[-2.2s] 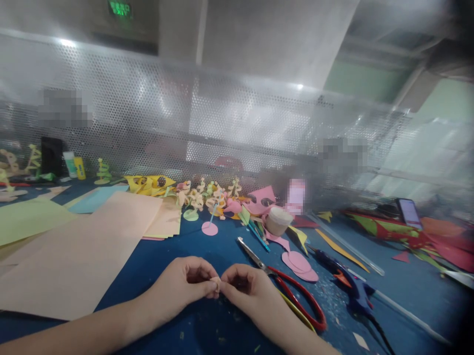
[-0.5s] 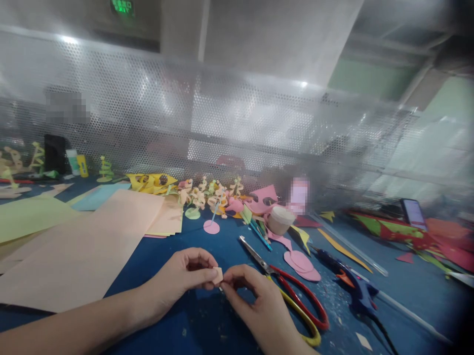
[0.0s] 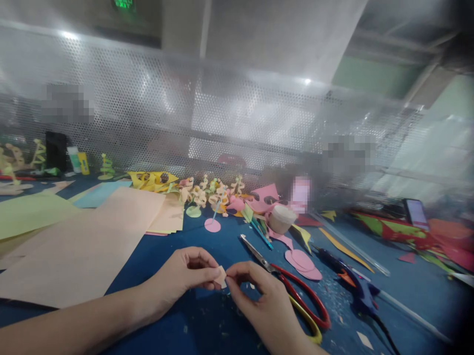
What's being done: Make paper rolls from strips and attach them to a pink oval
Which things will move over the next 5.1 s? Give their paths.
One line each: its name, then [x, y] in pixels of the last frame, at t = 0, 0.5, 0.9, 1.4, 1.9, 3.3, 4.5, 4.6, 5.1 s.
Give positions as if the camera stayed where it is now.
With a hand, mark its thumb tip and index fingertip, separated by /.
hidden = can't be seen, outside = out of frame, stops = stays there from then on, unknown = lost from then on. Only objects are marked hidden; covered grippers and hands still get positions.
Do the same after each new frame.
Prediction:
small peach paper star: [221, 277] [221, 282] [224, 278] [221, 271] [203, 239] [207, 248] stops
left hand: [223, 270]/[217, 270] [226, 280]/[219, 279] [227, 294]/[228, 277] [222, 279]/[221, 265] [204, 243]/[206, 235] [210, 256]/[214, 247] [207, 249]/[209, 242] [207, 251]/[210, 243] [209, 258]/[211, 247]
right hand: [232, 280]/[226, 280] [233, 287]/[227, 292] [235, 284]/[230, 286] [230, 275]/[227, 279] [215, 242]/[212, 242] [218, 252]/[214, 256] [217, 250]/[210, 250] [218, 250]/[212, 253] [217, 254]/[211, 257]

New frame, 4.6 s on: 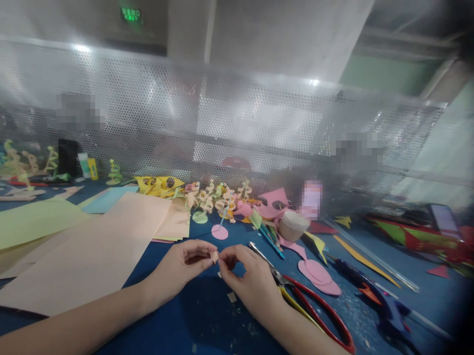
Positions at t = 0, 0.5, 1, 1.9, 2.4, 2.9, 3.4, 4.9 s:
small peach paper star: [215, 256] [214, 259] [216, 263] [214, 255] [217, 266] [217, 261] [214, 254] [215, 256]
left hand: [215, 261]/[218, 253] [218, 269]/[220, 257] [219, 272]/[216, 263] [215, 259]/[215, 256] [217, 271]/[220, 266] [218, 268]/[219, 262] [215, 260]/[216, 246] [215, 259]/[219, 255]
right hand: [227, 261]/[220, 264] [227, 265]/[220, 269] [228, 268]/[222, 274] [225, 259]/[220, 262] [228, 266]/[222, 272] [227, 264]/[223, 270] [227, 257]/[221, 256] [224, 261]/[221, 263]

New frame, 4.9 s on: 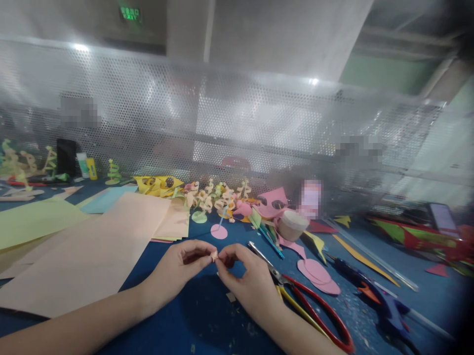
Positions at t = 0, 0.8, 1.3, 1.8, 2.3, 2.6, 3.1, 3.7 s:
red and yellow scissors: [292, 290] [292, 290] [292, 290] [292, 290] [292, 290] [292, 290] [292, 290] [280, 275]
right hand: [223, 261]/[220, 263] [225, 265]/[220, 267] [223, 263]/[218, 265] [219, 262]/[212, 258] [219, 255]/[213, 256] [217, 255]/[217, 257] [219, 258]/[219, 255] [282, 288]/[277, 275]

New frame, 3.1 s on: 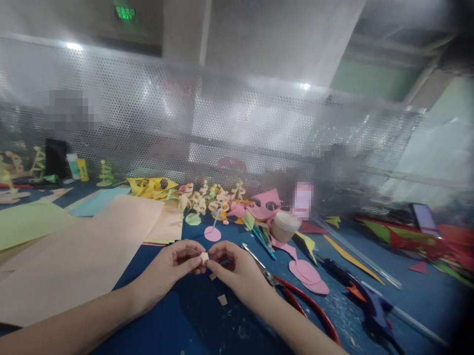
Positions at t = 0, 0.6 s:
red and yellow scissors: [284, 289] [272, 277]
right hand: [211, 262]/[211, 258] [273, 290]/[269, 277]

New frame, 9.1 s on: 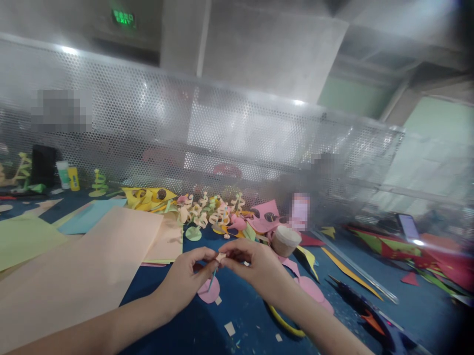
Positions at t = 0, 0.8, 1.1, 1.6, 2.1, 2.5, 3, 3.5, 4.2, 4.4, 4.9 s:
small peach paper star: [221, 257] [220, 256] [214, 247] [215, 247] [221, 244] [218, 247] [214, 242] [221, 241] [236, 236] [227, 236] [226, 229]
pink oval with blue paper stick: [209, 289] [210, 290] [210, 285] [210, 284] [211, 279] [215, 279] [215, 279] [214, 274] [221, 257] stops
left hand: [218, 261]/[222, 267] [219, 266]/[221, 272] [215, 256]/[218, 261] [214, 259]/[216, 258] [213, 261]/[218, 257] [214, 266]/[220, 263] [216, 268]/[218, 270] [213, 260]/[218, 260] [211, 273]/[221, 266] [212, 278]/[224, 266] [212, 278]/[223, 264]
right hand: [224, 260]/[218, 256] [221, 256]/[220, 258] [226, 242]/[219, 253] [211, 275]/[214, 278] [218, 270]/[215, 274] [221, 270]/[215, 272] [220, 274]/[217, 275] [221, 269]/[217, 272] [223, 258]/[223, 259] [224, 259]/[224, 256] [229, 255]/[235, 252]

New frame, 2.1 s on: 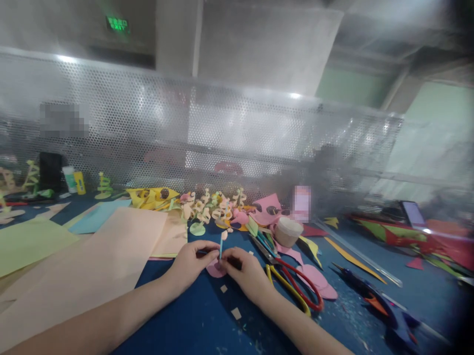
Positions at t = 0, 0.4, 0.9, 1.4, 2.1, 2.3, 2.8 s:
small peach paper star: [224, 236] [221, 238] [218, 235] [224, 233] [239, 229] [230, 229] [228, 222]
pink oval with blue paper stick: [216, 268] [220, 268] [220, 268] [219, 264] [225, 249] stops
left hand: [218, 252]/[222, 249] [219, 257]/[225, 254] [220, 259]/[223, 261] [218, 251]/[222, 252] [216, 264]/[226, 257] [217, 268]/[228, 257] [217, 269]/[227, 256]
right hand: [223, 260]/[220, 264] [226, 261]/[220, 263] [225, 264]/[222, 266] [226, 260]/[222, 263] [227, 250]/[228, 251] [228, 251]/[228, 248] [233, 246]/[239, 244]

